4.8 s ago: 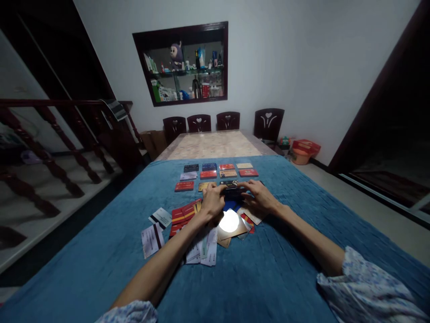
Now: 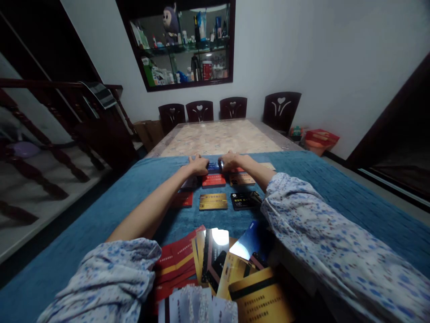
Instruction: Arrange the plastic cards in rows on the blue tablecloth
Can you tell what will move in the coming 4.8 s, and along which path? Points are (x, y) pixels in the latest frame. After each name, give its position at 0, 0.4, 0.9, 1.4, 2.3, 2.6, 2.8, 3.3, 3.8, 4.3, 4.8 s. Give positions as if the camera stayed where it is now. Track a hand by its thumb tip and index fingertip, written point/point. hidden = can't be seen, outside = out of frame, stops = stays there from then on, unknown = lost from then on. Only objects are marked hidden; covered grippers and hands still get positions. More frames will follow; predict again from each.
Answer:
gold plastic card: (260, 298) (260, 298) (260, 298) (260, 298) (260, 298) (260, 298) (260, 298) (260, 298) (258, 295) (258, 291) (259, 282)
left hand: (204, 173)/(208, 169) (204, 175)/(208, 172) (204, 174)/(209, 169) (204, 173)/(210, 166) (201, 198)/(208, 192) (195, 213)/(209, 205) (199, 225)/(214, 217) (233, 257)/(236, 252) outside/(252, 300) outside/(253, 295) (250, 308)/(254, 278)
right hand: (226, 171)/(220, 167) (225, 172)/(220, 167) (225, 171)/(220, 166) (226, 169)/(220, 160) (226, 190)/(225, 191) (228, 204)/(227, 207) (234, 214)/(233, 217) (265, 251)/(258, 250) outside/(267, 289) (283, 315)/(265, 284) (283, 305)/(268, 278)

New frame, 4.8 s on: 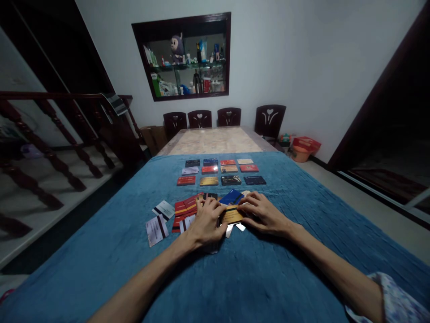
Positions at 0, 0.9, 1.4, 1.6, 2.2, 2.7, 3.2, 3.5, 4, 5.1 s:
gold plastic card: (232, 214) (231, 207) (227, 203) (226, 199) (220, 199) (219, 199) (220, 199) (219, 198) (219, 197) (216, 196)
left hand: (226, 222)/(230, 211) (220, 209)/(227, 208) (218, 207)/(223, 208) (216, 205)/(220, 205) (212, 201)/(216, 200) (205, 203)/(211, 200) (204, 203)/(213, 197) (205, 201)/(213, 196) (205, 199)/(212, 192) (206, 203)/(210, 189)
right hand: (242, 219)/(237, 212) (243, 203)/(238, 203) (236, 197)/(233, 197) (230, 195)/(228, 194) (218, 199)/(217, 199) (231, 199)/(224, 195) (232, 201)/(222, 195) (230, 202)/(221, 193) (228, 201)/(220, 189) (224, 202)/(219, 187)

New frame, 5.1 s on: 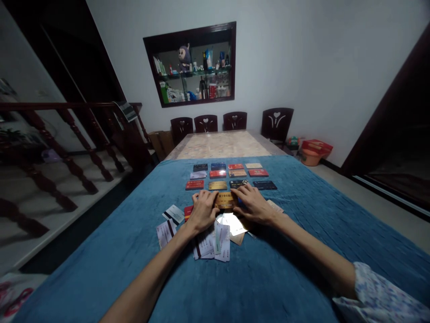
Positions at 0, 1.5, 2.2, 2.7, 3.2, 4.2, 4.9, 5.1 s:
gold plastic card: (225, 200) (218, 184) stops
left hand: (216, 208)/(219, 194) (210, 190)/(213, 183) (210, 191)/(211, 188) (208, 191)/(211, 188) unknown
right hand: (234, 207)/(229, 191) (227, 189)/(226, 185) (227, 189)/(226, 186) (227, 189)/(226, 187) (227, 188)/(226, 188) (225, 186)/(223, 184) (216, 202)/(215, 202) (213, 208)/(212, 209)

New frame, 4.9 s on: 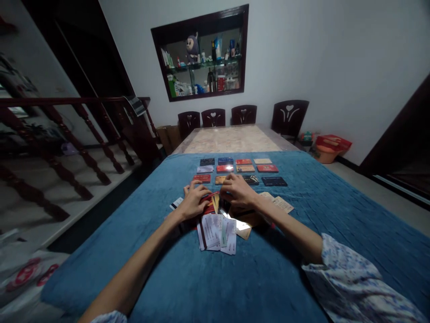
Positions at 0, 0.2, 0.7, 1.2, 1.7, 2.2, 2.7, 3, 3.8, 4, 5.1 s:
white plastic card with dark stripe: (208, 233) (208, 233) (208, 229) (207, 216) (207, 210) (208, 208) (211, 204) (211, 203) (210, 199) stops
left hand: (208, 202)/(213, 196) (210, 216)/(213, 205) (211, 235)/(214, 214) (208, 217)/(207, 209) (205, 206)/(202, 204) (205, 203)/(204, 199) (202, 211)/(209, 199) (203, 210)/(209, 202) (200, 202)/(202, 204) (200, 202)/(204, 198) (202, 204)/(206, 190)
right hand: (222, 196)/(221, 196) (219, 201)/(218, 203) (214, 211)/(213, 211) (213, 223)/(211, 213) (212, 223)/(207, 208) (211, 218)/(208, 201) (214, 214)/(209, 198) (213, 212)/(209, 200) (220, 198)/(215, 194) (220, 197)/(213, 191) (217, 202)/(214, 187)

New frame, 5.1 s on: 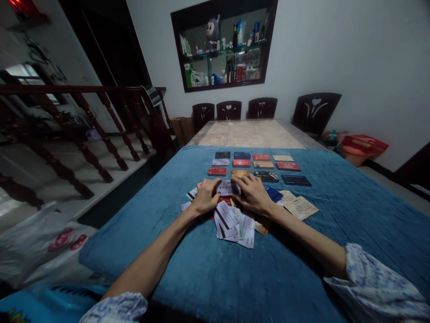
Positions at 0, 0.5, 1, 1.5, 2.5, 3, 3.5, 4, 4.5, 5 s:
white plastic card with dark stripe: (226, 188) (226, 187) (226, 188) (225, 188) (219, 166) (219, 161) stops
left hand: (217, 195)/(222, 181) (219, 196)/(221, 182) (218, 196)/(221, 183) (216, 195)/(220, 184) (212, 174)/(215, 167) (213, 166)/(215, 162) (214, 165)/(215, 162) (213, 167)/(216, 164) stops
right hand: (233, 194)/(231, 180) (233, 195)/(231, 181) (234, 196)/(232, 182) (233, 195)/(232, 182) (227, 172)/(228, 166) (226, 165)/(226, 160) stops

